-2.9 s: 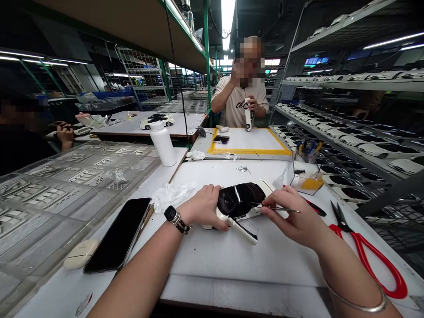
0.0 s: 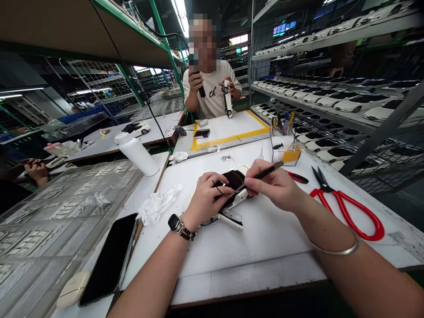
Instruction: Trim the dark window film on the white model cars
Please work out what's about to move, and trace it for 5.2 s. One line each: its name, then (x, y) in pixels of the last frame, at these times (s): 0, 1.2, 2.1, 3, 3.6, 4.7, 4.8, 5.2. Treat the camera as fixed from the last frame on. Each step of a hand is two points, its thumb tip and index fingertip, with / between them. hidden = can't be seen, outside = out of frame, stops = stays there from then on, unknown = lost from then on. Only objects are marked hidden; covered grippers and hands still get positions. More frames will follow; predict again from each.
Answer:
dark metal tweezers: (261, 175) (260, 174) (276, 152) (226, 146) stops
thin black strip: (221, 190) (222, 193) (222, 198) (223, 200) (227, 203) stops
left hand: (231, 193)/(235, 193) (221, 199)/(229, 190) (229, 204)/(232, 205) (228, 209)/(228, 209) (230, 214)/(229, 212) stops
right hand: (245, 182)/(249, 187) (242, 176)/(255, 176) (273, 144)/(271, 151) (216, 148)/(222, 151) (220, 147)/(225, 153) (221, 145)/(225, 149) unknown

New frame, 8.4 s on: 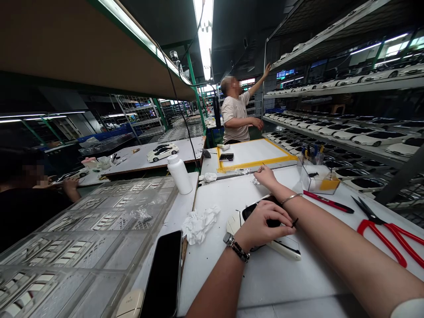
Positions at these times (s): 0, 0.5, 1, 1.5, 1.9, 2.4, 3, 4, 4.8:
dark metal tweezers: (260, 170) (260, 171) (260, 171) (260, 170) (260, 170) (259, 170) (258, 170) (262, 165) (333, 210)
thin black strip: (294, 223) (294, 223) (294, 223) (294, 223) (294, 223) (294, 223) (294, 223) (288, 219) (280, 205)
tiny silver buckle piece: hidden hidden hidden hidden hidden hidden hidden (252, 169) (282, 201)
left hand: (299, 233)/(294, 233) (298, 234)/(293, 233) (298, 233)/(294, 232) (298, 233)/(294, 233) (298, 233)/(294, 232) (298, 233)/(294, 233) (298, 233)/(294, 232) (294, 225)/(290, 227) (281, 207)/(283, 206)
right hand: (253, 171)/(257, 173) (253, 171)/(257, 173) (254, 171)/(258, 172) (253, 171)/(257, 173) (252, 171)/(256, 173) (252, 170)/(256, 173) (251, 171)/(255, 174) (253, 166)/(258, 166) (318, 204)/(334, 211)

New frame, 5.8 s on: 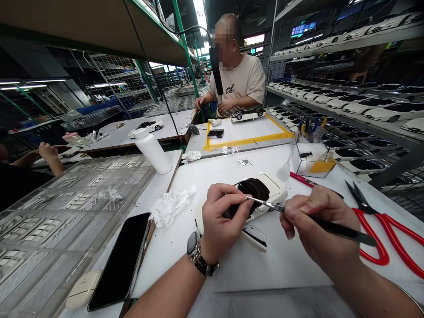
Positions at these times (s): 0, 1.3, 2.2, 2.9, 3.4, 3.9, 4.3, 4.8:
dark metal tweezers: (313, 220) (308, 209) (396, 203) (410, 226) (394, 264) (349, 256) (349, 260) (379, 265)
red-handled scissors: (374, 221) (374, 221) (374, 221) (422, 237) (371, 273) (336, 248) (337, 250) (351, 254)
thin black strip: (245, 198) (239, 194) (247, 204) (242, 209) (240, 209) (241, 211) (241, 211) (237, 233)
tiny silver buckle piece: (248, 197) (239, 191) hidden hidden hidden hidden hidden hidden
left hand: (248, 201)/(250, 200) (246, 198)/(247, 185) (251, 215)/(252, 218) (250, 220)/(245, 225) (248, 222)/(241, 225) (249, 223)/(244, 225) (251, 223)/(245, 225) (251, 228)/(238, 235)
right hand: (287, 212)/(308, 219) (289, 205)/(301, 207) (364, 176)/(348, 176) (386, 213)/(417, 228) (379, 275)/(384, 270) (342, 256)/(346, 260) (344, 258)/(348, 267) (370, 267)/(369, 270)

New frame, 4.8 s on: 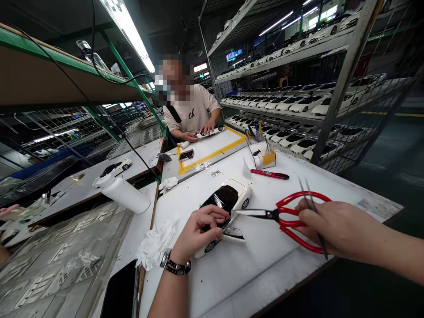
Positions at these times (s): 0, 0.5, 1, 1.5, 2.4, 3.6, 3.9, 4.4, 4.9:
dark metal tweezers: (314, 217) (349, 192) (294, 181) (268, 175) hidden (269, 193) stops
red-handled scissors: (288, 218) (330, 200) (318, 201) stops
small translucent glue bottle: (246, 170) (246, 170) (246, 170) (246, 170) (248, 161) (230, 205) stops
thin black strip: (221, 240) (223, 256) stops
left hand: (226, 230)/(220, 240) (220, 225)/(215, 240) (219, 223)/(216, 237) (219, 223)/(222, 233) (216, 207)/(227, 217) (206, 198)/(213, 225) stops
right hand: (304, 222)/(305, 223) (332, 200)/(346, 199) (277, 170)/(272, 172) (260, 177)/(268, 173) (250, 154)/(255, 162) (224, 209)/(236, 207) stops

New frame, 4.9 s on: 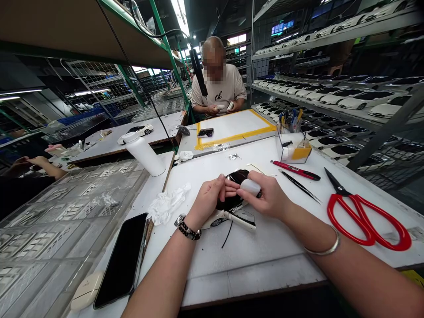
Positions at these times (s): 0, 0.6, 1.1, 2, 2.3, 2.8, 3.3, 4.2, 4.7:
dark metal tweezers: (300, 186) hidden hidden (297, 197) (280, 198) (276, 200) (274, 201) (272, 205) (272, 204)
small translucent glue bottle: (250, 186) (276, 156) stops
left hand: (226, 172)/(225, 202) (225, 172)/(225, 203) (225, 174)/(224, 204) (228, 180)/(221, 206) (229, 181)/(223, 206) (231, 182)/(228, 206) (231, 183)/(231, 205) (251, 218)/(244, 209) (252, 220)/(241, 208)
right hand: (240, 190)/(255, 192) (274, 158)/(281, 156) (276, 165)/(285, 154) (269, 189)/(282, 196) (257, 190)/(271, 198) (256, 192)/(268, 198) (255, 193)/(266, 197) (250, 198)/(262, 205) (250, 197)/(260, 204)

